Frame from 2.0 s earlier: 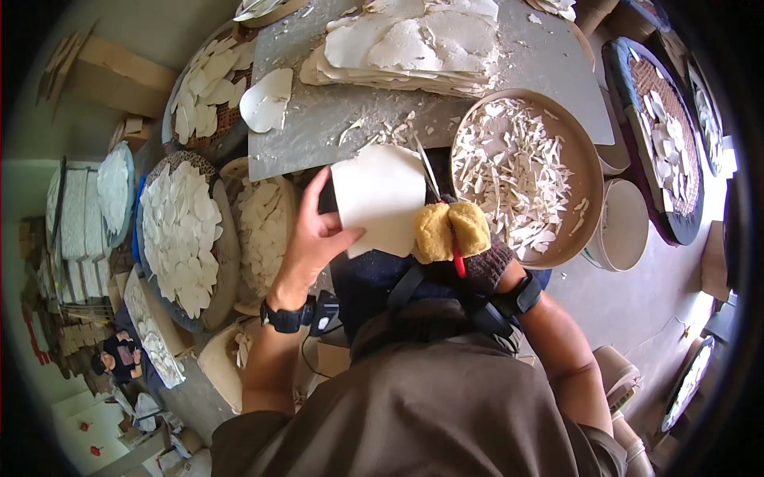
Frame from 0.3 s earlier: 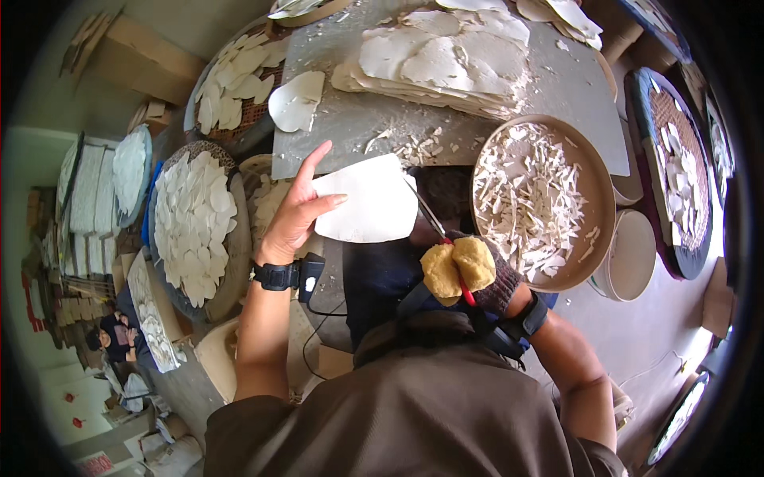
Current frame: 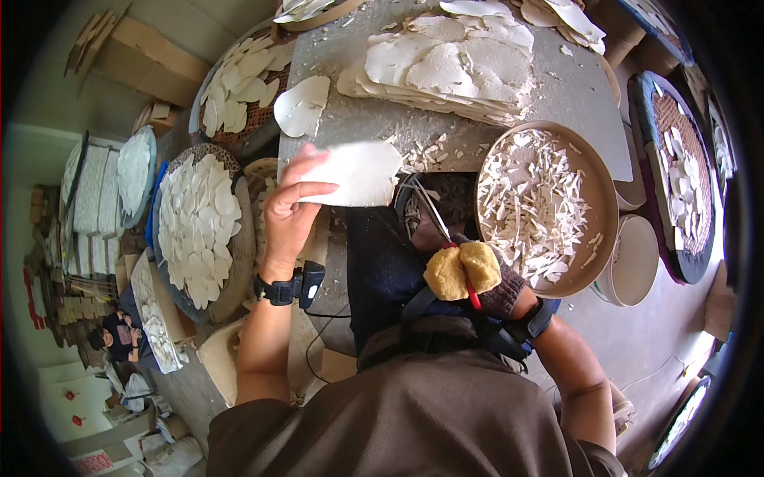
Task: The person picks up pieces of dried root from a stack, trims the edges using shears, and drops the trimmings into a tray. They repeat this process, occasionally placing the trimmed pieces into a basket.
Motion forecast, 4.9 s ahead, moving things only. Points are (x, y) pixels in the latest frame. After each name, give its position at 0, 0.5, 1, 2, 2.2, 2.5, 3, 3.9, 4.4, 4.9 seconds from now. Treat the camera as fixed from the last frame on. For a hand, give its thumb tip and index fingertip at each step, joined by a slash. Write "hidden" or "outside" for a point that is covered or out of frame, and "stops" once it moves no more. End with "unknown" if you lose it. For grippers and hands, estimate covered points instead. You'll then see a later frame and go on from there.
red-handled shears with yellow padding: (454, 250) (433, 248) (450, 237) (445, 273) (457, 289) (464, 294) (484, 222) (501, 165) (496, 150) (485, 150)
large smooth white root slice: (349, 174) (348, 160) (358, 165) (211, 73) hidden hidden hidden hidden hidden hidden
left hand: (332, 196)/(340, 192) (336, 190)/(351, 186) (336, 191)/(332, 172) (282, 104)/(291, 92) (492, 147)/(494, 141) (507, 142)/(507, 140) (438, 140)/(443, 122) (440, 102)/(436, 54) stops
right hand: (454, 269)/(443, 259) (443, 268)/(419, 249) (438, 262)/(429, 247) (447, 288)/(434, 280) (457, 283)/(440, 291) (468, 293)/(448, 293) (469, 262)/(470, 231) (497, 180)/(485, 171) (487, 171)/(484, 161) (478, 164)/(470, 157)

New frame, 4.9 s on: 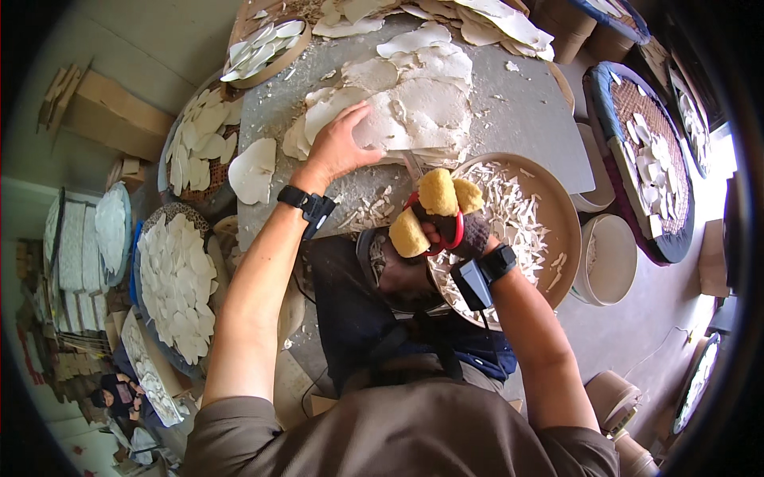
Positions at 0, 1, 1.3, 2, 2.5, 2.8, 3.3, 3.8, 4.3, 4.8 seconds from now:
red-handled shears with yellow padding: (429, 198) (441, 246) (448, 250) (452, 254) (409, 265) (384, 262) (378, 255) (392, 275) (402, 290) (404, 288)
triangular white root slice: hidden (368, 157) (398, 148) (386, 139) (341, 196) (322, 226) (307, 221) (325, 234) (346, 236) (363, 262)
rounded white root slice with ragged edge: (384, 120) (369, 113) (381, 104) (402, 92) (370, 186) stops
left hand: (379, 150)/(370, 106) (350, 152)/(350, 138) (380, 146)/(379, 134) (364, 113)/(371, 109) (321, 171)/(328, 165) (308, 207)/(313, 200) (299, 236)/(286, 220) (316, 250)/(300, 227) (339, 251)/(326, 225) (355, 278)/(344, 246)
right hand: (423, 215)/(415, 208) (432, 292)/(428, 258) (438, 278)/(431, 277) (437, 288)/(434, 274) (404, 304)/(394, 285) (380, 296)/(374, 281) (372, 278)/(372, 269) (383, 291)/(376, 281) (395, 309)/(389, 299) (391, 307)/(383, 294)

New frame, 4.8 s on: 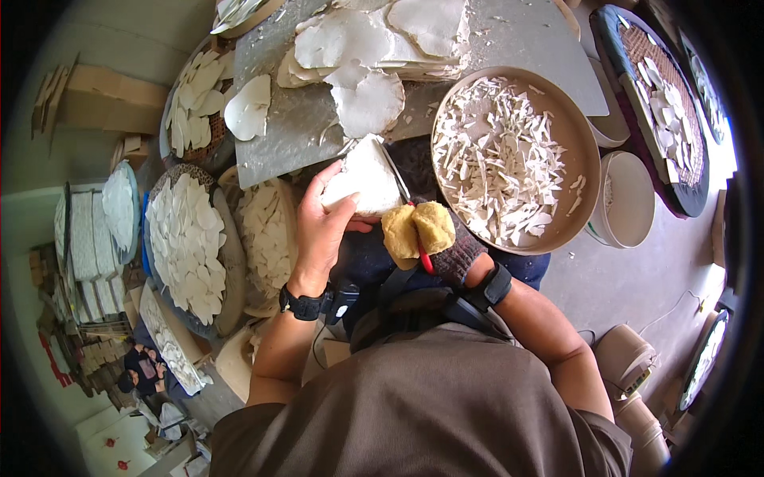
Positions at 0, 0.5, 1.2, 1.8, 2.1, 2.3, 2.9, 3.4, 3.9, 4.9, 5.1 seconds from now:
red-handled shears with yellow padding: (413, 211) (409, 208) (404, 220) (416, 222) (416, 226) (412, 229) (424, 212) (416, 207) (411, 221) stops
triangular white root slice: (364, 179) (355, 194) (334, 165) (345, 161) (342, 170) (329, 168) (323, 156) (352, 180) (335, 169) (346, 177) (353, 182)
left hand: (356, 196)/(344, 164) (347, 206)/(341, 169) (316, 177)/(300, 153) (337, 172)/(320, 144) (328, 181)/(330, 167) (321, 179)/(326, 178) (315, 168)/(311, 149) (343, 191)/(327, 165) (327, 174)/(314, 148) (339, 185)/(328, 160) (342, 188)/(334, 162)
right hand: (400, 232)/(391, 219) (400, 233)/(388, 221) (403, 239)/(387, 230) (411, 244)/(400, 237) (430, 238)/(409, 230) (424, 250)/(401, 235) (424, 233)/(406, 223) (410, 222)/(394, 212) (402, 249)/(393, 233) (396, 251)/(389, 235) (396, 255)/(389, 234)

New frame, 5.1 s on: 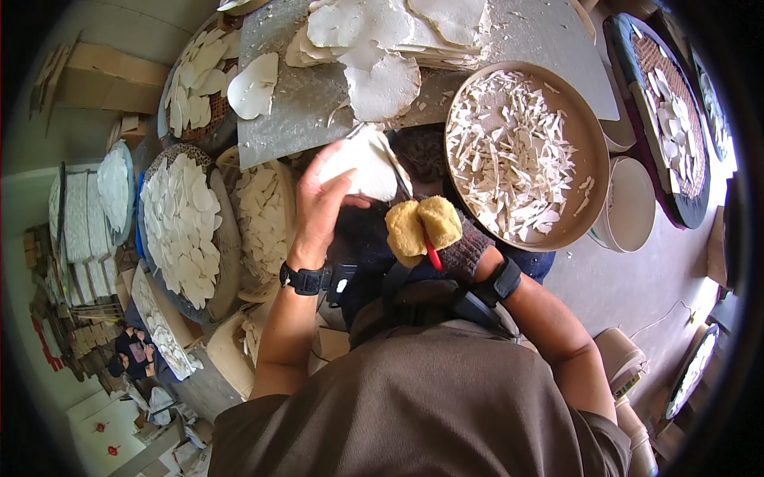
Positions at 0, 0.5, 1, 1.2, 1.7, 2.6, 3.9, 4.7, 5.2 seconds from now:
red-handled shears with yellow padding: (417, 207) (423, 204) (424, 200) (417, 203) (400, 234) (425, 227) (479, 230) (484, 232) (493, 227)
triangular white root slice: (364, 166) (369, 169) (367, 181) (351, 161) (458, 142) hidden hidden hidden hidden
rounded white root slice with ragged edge: (383, 85) (383, 85) (383, 85) (383, 85) (383, 85) (378, 85) (422, 139) (441, 122) (433, 117)
small white root offcut: hidden hidden hidden hidden hidden hidden (464, 142) (481, 133) (488, 129)
left hand: (353, 171)/(345, 144) (360, 173)/(354, 147) (355, 182)/(343, 148) (338, 163)/(319, 139) (426, 151)/(452, 123) (361, 110)/(348, 105) (419, 137)/(405, 95) (438, 144)/(449, 139) (428, 119)/(431, 102)
right hand: (404, 243)/(397, 222) (409, 237)/(401, 222) (410, 229)/(400, 208) (405, 233)/(393, 217) (387, 241)/(386, 256) (425, 258)/(417, 238) (469, 243)/(455, 237) (492, 256)/(476, 231) (483, 268)/(480, 225)

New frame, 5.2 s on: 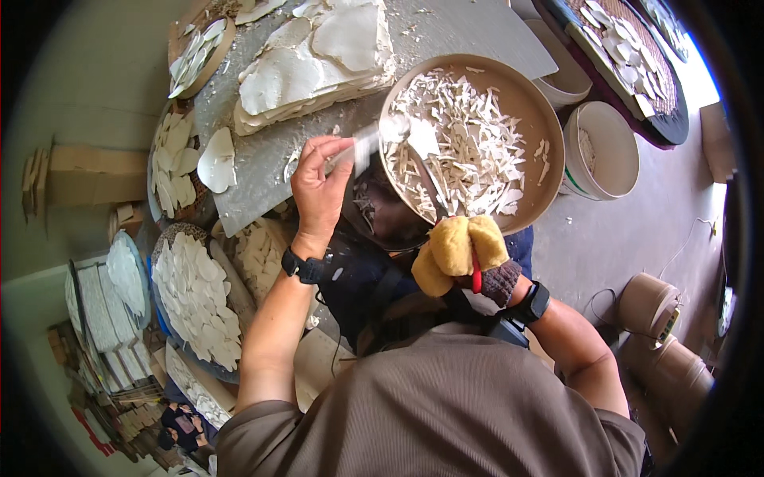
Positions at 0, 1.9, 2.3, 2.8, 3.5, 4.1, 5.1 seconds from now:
red-handled shears with yellow padding: (449, 228) (400, 229) (398, 225) (388, 227) (377, 233) (374, 230) (371, 224)
rounded white root slice with ragged edge: (362, 147) (335, 214) (323, 201) (319, 210) (312, 206) (317, 200) (320, 210)
left hand: (352, 153)/(350, 137) (317, 231)/(307, 190) (309, 224)/(290, 201) (306, 228)/(287, 200) (307, 213)/(284, 196) (309, 212)/(281, 192) (308, 218)/(289, 189)
right hand: (450, 270)/(436, 231) (418, 233)/(392, 229) (402, 241)/(382, 233) (398, 233)/(376, 232) (382, 237)/(364, 242) (374, 244)/(358, 245) (368, 249)/(357, 241)

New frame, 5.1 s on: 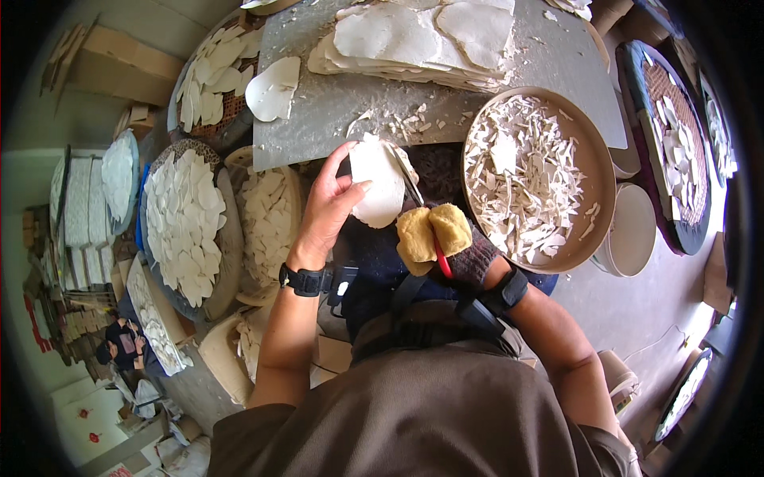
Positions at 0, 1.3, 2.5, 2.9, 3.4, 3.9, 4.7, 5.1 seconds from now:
red-handled shears with yellow padding: (427, 215) (436, 208) (450, 232) (466, 282) (450, 272) (455, 226) (447, 227) (431, 233)
small white root offcut: (504, 153) (504, 153) (504, 153) (495, 150) (484, 147) (402, 171) (395, 176) (361, 166)
left hand: (369, 184)/(355, 145) (361, 179)/(342, 153) (382, 173)/(393, 129) (577, 150)/(576, 141) (482, 155)/(483, 140) (394, 168)/(386, 147) (393, 171)/(392, 156) (361, 171)/(347, 158)
right hand: (416, 238)/(405, 225) (432, 221)/(413, 217) (445, 250)/(436, 249) (466, 291)/(450, 288) (467, 264)/(447, 268) (438, 275)/(435, 237) (449, 242)/(432, 238) (426, 260)/(420, 245)

